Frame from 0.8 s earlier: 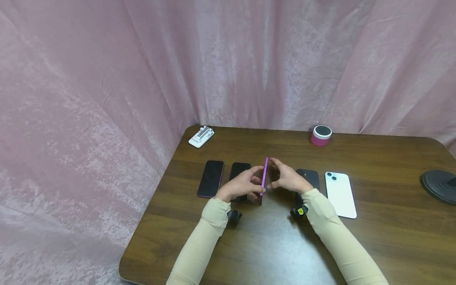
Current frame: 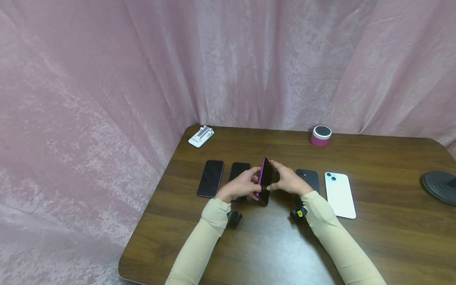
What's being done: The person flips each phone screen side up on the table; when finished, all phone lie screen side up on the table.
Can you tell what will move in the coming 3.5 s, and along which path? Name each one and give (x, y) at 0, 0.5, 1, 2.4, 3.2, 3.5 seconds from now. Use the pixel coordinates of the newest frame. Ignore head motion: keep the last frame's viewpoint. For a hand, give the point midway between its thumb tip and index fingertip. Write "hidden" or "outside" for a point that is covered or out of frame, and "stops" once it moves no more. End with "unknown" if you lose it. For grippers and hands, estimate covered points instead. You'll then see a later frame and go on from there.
left hand: (260, 179) (259, 185) (261, 184) (264, 184) (263, 179) (273, 177)
right hand: (267, 174) (268, 176) (269, 177) (270, 177) (272, 170) (281, 167)

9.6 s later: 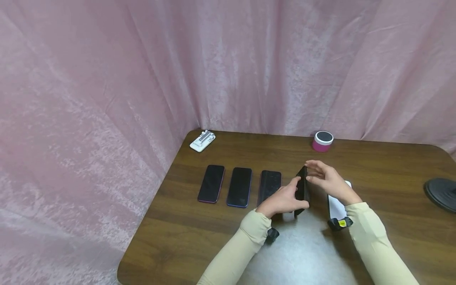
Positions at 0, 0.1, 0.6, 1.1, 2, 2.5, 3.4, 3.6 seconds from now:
left hand: (301, 190) (301, 189) (301, 191) (294, 194) (293, 198) (298, 199) (306, 204) (306, 204)
right hand: (303, 170) (303, 172) (300, 176) (299, 178) (302, 182) stops

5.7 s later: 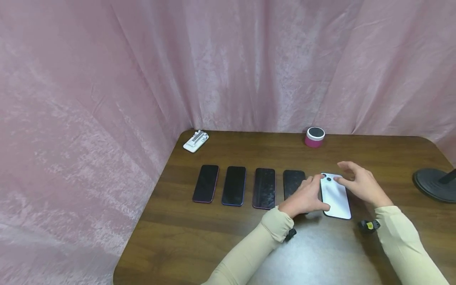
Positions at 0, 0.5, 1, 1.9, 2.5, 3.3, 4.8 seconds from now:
left hand: (323, 190) (329, 197) (328, 202) (327, 203) (326, 203) (328, 205) (336, 196)
right hand: (332, 171) (333, 178) (334, 182) (332, 184) (333, 182) (337, 180) (330, 174)

